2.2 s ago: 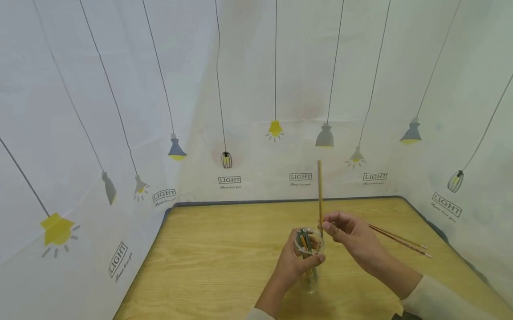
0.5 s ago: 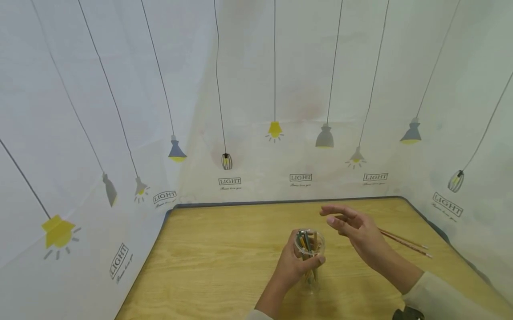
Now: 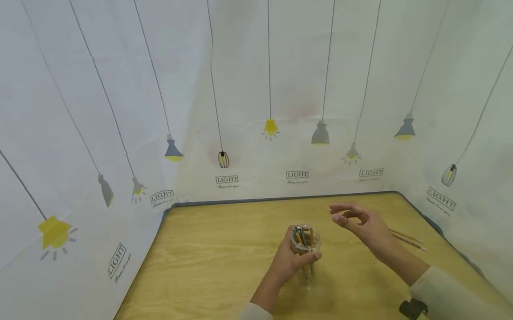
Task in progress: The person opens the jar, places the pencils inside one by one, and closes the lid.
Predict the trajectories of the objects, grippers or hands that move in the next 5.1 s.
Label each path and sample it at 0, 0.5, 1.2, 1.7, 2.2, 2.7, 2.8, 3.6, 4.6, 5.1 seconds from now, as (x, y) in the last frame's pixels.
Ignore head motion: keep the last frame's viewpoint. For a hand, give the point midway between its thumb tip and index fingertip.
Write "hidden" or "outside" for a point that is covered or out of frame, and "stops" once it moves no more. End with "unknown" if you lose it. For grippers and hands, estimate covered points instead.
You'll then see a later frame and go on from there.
red pencil: (398, 237) (398, 237) (398, 237) (398, 237) (398, 237) (390, 230) (390, 230) (390, 232) (374, 204) (347, 188)
right hand: (329, 211) (346, 210) (369, 214) (387, 219) (397, 230) (401, 238) (401, 239) (397, 237) (371, 213) (342, 202)

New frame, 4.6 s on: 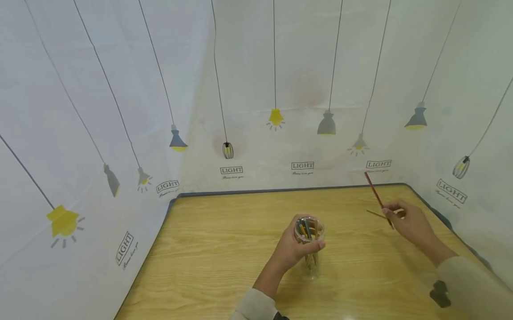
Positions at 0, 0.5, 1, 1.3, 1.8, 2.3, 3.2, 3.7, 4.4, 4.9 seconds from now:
red pencil: (379, 201) (352, 185) (332, 186) (326, 189) hidden hidden hidden hidden hidden hidden
right hand: (377, 207) (347, 195) (328, 199) (323, 201) (321, 195) (325, 193) (332, 200) (362, 202) (407, 216) (404, 224)

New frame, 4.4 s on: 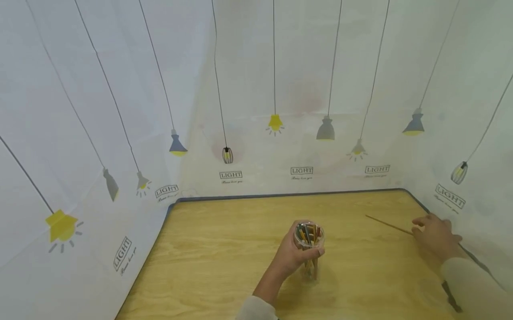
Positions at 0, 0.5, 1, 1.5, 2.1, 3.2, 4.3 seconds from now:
yellow pencil with eraser: (394, 227) (391, 222) (388, 225) (392, 228) (386, 215) (322, 197) hidden
right hand: (406, 221) (403, 229) (399, 233) (400, 232) (377, 204) (318, 204) (350, 195)

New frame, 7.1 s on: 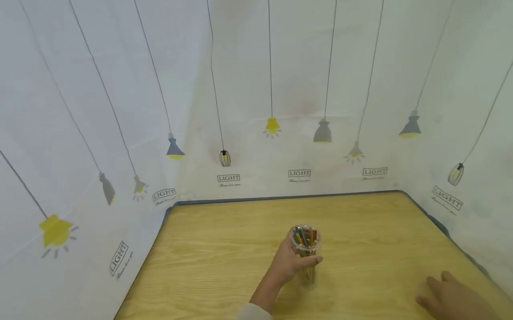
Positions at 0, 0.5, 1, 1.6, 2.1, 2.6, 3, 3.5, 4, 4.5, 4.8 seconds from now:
translucent round jar lid: (428, 293) (429, 292) (428, 276) (421, 248) (394, 237) (366, 230) (340, 228) (310, 230) (304, 233) stops
right hand: (415, 286) (414, 286) (406, 270) (407, 241) (379, 231) (353, 226) (329, 225) (302, 227) (298, 231) stops

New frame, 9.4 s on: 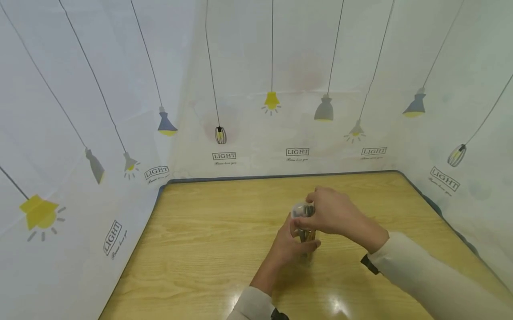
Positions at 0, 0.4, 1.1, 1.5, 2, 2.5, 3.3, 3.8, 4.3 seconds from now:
right hand: (299, 213) (300, 215) (301, 207) (304, 222) (301, 226) (302, 224) (296, 207) (297, 217) (297, 211)

